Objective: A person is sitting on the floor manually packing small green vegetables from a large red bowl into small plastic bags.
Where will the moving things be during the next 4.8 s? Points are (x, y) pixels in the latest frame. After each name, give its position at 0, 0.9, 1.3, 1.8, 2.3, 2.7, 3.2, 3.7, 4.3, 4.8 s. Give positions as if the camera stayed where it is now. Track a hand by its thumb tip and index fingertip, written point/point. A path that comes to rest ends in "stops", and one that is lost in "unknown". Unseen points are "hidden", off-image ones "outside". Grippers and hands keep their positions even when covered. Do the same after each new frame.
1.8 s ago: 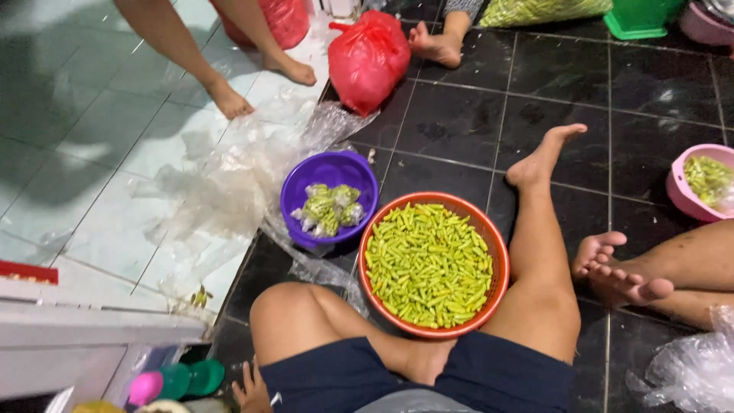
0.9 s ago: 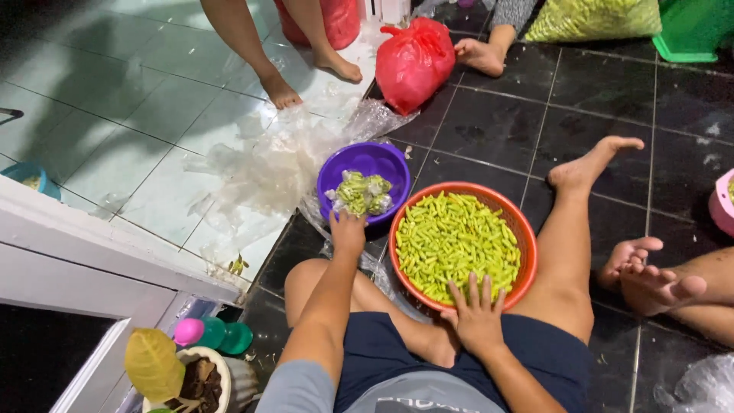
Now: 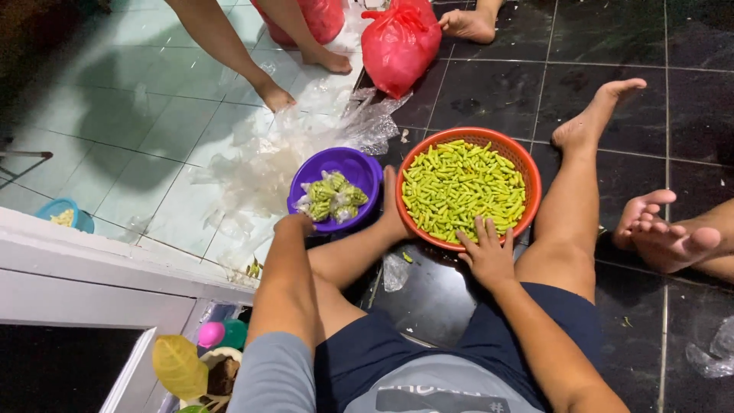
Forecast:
purple plastic basin: (335, 190) (312, 245) (301, 293) (288, 278) stops
red basket bowl of green chilies: (468, 189) (469, 193) (475, 204) (464, 229) (467, 230) (455, 225) stops
small clear plastic bag: hidden hidden hidden hidden (346, 184) (414, 240) (426, 239) (435, 240) (450, 260) (444, 267)
left hand: (376, 165)/(398, 173) (313, 291)/(310, 285) (283, 323)/(280, 326) (345, 198)/(334, 190) (349, 199)/(329, 180) (437, 271)/(426, 267) (438, 268)/(429, 270) (435, 273)/(427, 275) (446, 279)/(439, 274) (440, 274)/(437, 268)
right hand: (459, 256)/(458, 233) (463, 261)/(449, 242) (469, 276)/(451, 258) (452, 297)/(437, 272) (423, 296)/(426, 262) (426, 290)/(434, 247) (451, 267)/(443, 253) (460, 266)/(453, 267) (461, 267)/(457, 273) (452, 265)/(454, 268)

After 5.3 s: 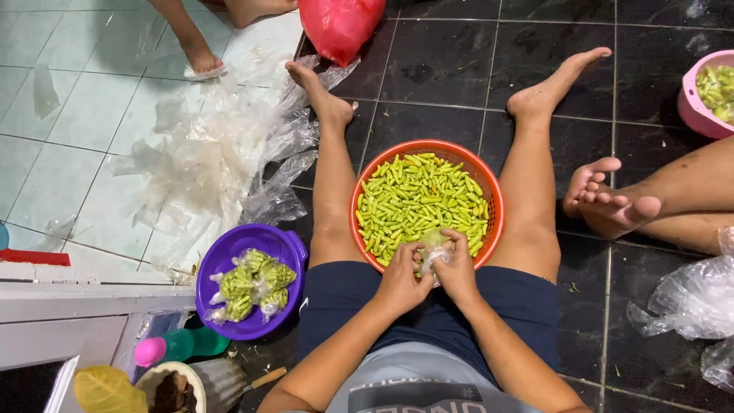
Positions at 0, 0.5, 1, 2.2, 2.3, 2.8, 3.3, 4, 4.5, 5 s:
small clear plastic bag: (431, 254) (425, 287) (390, 232) (407, 213) (407, 213) (403, 217) (404, 213) stops
green chili pepper: hidden hidden hidden (430, 198) (411, 205) (395, 210) (405, 212) hidden hidden hidden
green chili pepper: hidden hidden hidden hidden hidden hidden hidden (432, 200) (396, 199) hidden
left hand: (426, 276)/(424, 247) (438, 302)/(437, 251) (399, 237)/(379, 209) (422, 225)/(395, 196) stops
right hand: (435, 261)/(443, 234) (424, 278)/(421, 237) (414, 228)/(431, 191) (426, 209)/(423, 195) (415, 213)/(411, 199) (403, 214)/(389, 195) (426, 242)/(421, 206) (430, 206)/(429, 199) (407, 202)/(394, 194) (443, 245)/(433, 225)

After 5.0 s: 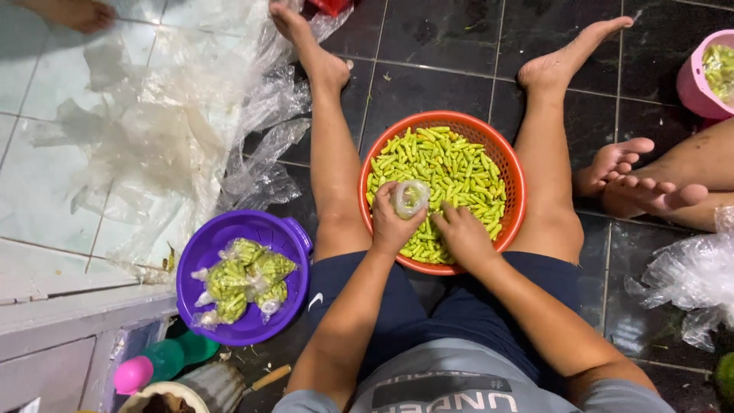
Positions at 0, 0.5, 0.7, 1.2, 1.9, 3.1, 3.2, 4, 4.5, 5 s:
small clear plastic bag: (411, 198) (416, 205) (415, 205) (415, 208) (406, 202) (413, 212) (411, 211) (418, 212) (416, 210) (405, 207)
green chili pepper: hidden (454, 196) (424, 200) hidden hidden hidden hidden hidden hidden hidden
left hand: (427, 210)/(396, 185) (431, 213)/(407, 192) (431, 217)/(408, 193) (435, 217)/(408, 192) (422, 205)/(390, 183) (433, 223)/(405, 194) (431, 221)/(403, 192) (426, 223)/(410, 200) (410, 209)/(407, 199) (400, 201)/(395, 196)
right hand: (443, 235)/(433, 215) (454, 206)/(449, 189) (442, 209)/(429, 195) (429, 209)/(419, 203) (441, 223)/(433, 207) (426, 212)/(412, 197) (428, 213)/(410, 198) (430, 213)/(437, 192) (430, 212)/(435, 202) (467, 161)/(463, 141)

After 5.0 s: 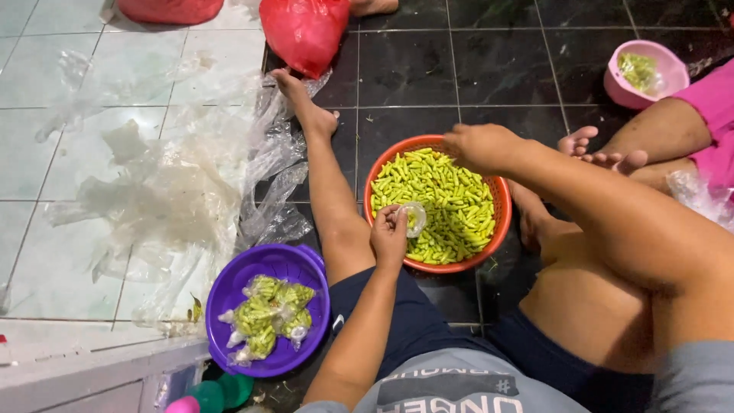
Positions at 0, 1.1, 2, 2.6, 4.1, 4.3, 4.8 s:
small clear plastic bag: (411, 219) (411, 214) (416, 205) (419, 202) (402, 202) (404, 198) (410, 213)
left hand: (405, 214)/(400, 211) (405, 206)/(401, 205) (406, 198)/(402, 194) (412, 191)/(409, 188) (392, 197)/(382, 190) (394, 196)/(386, 190) (400, 199)/(397, 187)
right hand: (458, 168)/(451, 153) (457, 227)/(457, 214) (450, 217)/(452, 212) (436, 198)/(429, 191) (490, 121)/(475, 126) (419, 191)/(415, 180) (417, 205)/(411, 189)

